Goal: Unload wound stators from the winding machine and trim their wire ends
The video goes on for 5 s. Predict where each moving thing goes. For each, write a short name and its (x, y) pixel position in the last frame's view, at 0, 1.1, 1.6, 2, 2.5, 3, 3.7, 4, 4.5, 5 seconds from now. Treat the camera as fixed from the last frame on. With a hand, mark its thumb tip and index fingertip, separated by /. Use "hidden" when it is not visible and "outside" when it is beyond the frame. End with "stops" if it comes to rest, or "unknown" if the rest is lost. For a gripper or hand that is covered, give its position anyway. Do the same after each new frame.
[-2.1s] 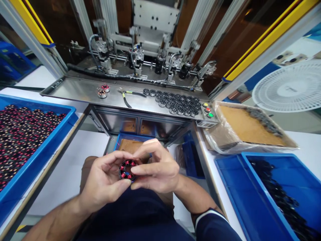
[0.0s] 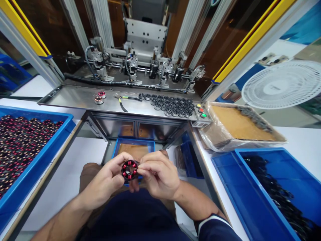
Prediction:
stator with red windings: (130, 170) (130, 164) (134, 169) (135, 169) (133, 166) (133, 164) (135, 161) (139, 172) (141, 163) (130, 151)
left hand: (122, 180)/(134, 163) (130, 176)/(121, 158) (132, 173)/(136, 166) (131, 174)/(134, 164) (120, 168)/(129, 154) (125, 179)/(128, 160) (127, 174)/(125, 154) (132, 157)/(147, 179) (139, 174)/(134, 152) (131, 163)/(126, 150)
right hand: (141, 171)/(138, 170) (140, 157)/(140, 165) (143, 180)/(145, 168) (141, 178)/(141, 166) (144, 168)/(142, 170) (148, 163)/(147, 168) (149, 158)/(148, 163) (151, 164)/(149, 168) (151, 156)/(150, 161) (138, 164)/(139, 173)

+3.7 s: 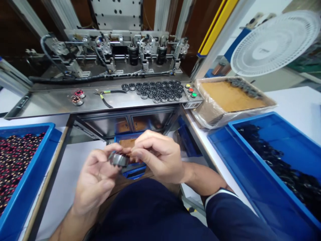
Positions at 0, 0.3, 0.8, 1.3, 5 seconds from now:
stator with red windings: (119, 159) (126, 170) (126, 160) (113, 151) (97, 160)
left hand: (113, 175)/(108, 155) (119, 155)/(140, 173) (129, 171)/(120, 150) (117, 162)/(109, 150) (104, 165)/(98, 150)
right hand: (133, 153)/(133, 159) (134, 160)/(133, 165) (135, 151)/(134, 156) (123, 162)/(127, 171) (95, 196)/(102, 159)

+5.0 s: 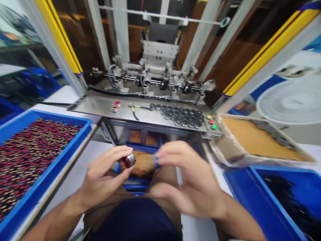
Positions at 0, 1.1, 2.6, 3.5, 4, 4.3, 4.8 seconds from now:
stator with red windings: (128, 161) (130, 168) (116, 158) (125, 161) stops
green and black cutting pliers: (135, 109) (135, 109) (150, 105) (142, 185) (143, 183) (142, 184) (144, 186)
left hand: (130, 167)/(133, 153) (129, 177)/(134, 163) (116, 164)/(115, 149) (126, 167)/(124, 150) (127, 166)/(127, 151) (128, 168)/(127, 152) (125, 165)/(126, 155)
right hand: (145, 185)/(149, 160) (140, 166)/(140, 166) (150, 104)/(145, 107) (140, 197)/(136, 171) (144, 195)/(137, 169) (144, 196)/(136, 170) (147, 196)/(138, 170)

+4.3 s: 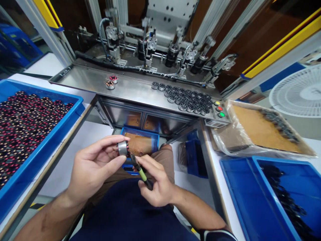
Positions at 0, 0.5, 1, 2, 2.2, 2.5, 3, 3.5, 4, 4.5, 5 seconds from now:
stator with red windings: (123, 149) (123, 149) (124, 152) (126, 155) (127, 153) (128, 153) (128, 157) (128, 156) (117, 155) (111, 155) (74, 169)
green and black cutting pliers: (141, 171) (144, 173) (143, 174) (152, 166) (156, 169) (158, 181) (152, 179) (151, 176) (156, 166) (153, 164) (139, 87)
left hand: (125, 156)/(124, 138) (121, 153)/(122, 141) (122, 157)/(124, 148) (126, 163)/(122, 143) (126, 161)/(127, 146) (123, 160)/(132, 148) (122, 166)/(124, 151) (121, 164)/(126, 149) (112, 161)/(116, 135) (104, 159)/(113, 134) (75, 184)/(73, 154)
right hand: (143, 183)/(134, 158) (146, 183)/(136, 158) (145, 183)/(136, 158) (152, 176)/(146, 151) (156, 181)/(150, 155) (165, 202)/(148, 167) (161, 204)/(143, 167) (158, 199)/(139, 171) (157, 187)/(149, 157) (154, 184)/(145, 157) (137, 95)/(137, 85)

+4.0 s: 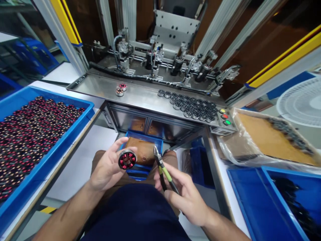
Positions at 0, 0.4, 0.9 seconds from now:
stator with red windings: (127, 159) (121, 159) (87, 171)
green and black cutting pliers: (164, 171) (162, 169) (145, 94)
left hand: (123, 165)/(126, 140) (115, 162)/(123, 139) (88, 185)/(86, 157)
right hand: (164, 193)/(156, 162) (161, 190)/(153, 162) (144, 102)/(144, 93)

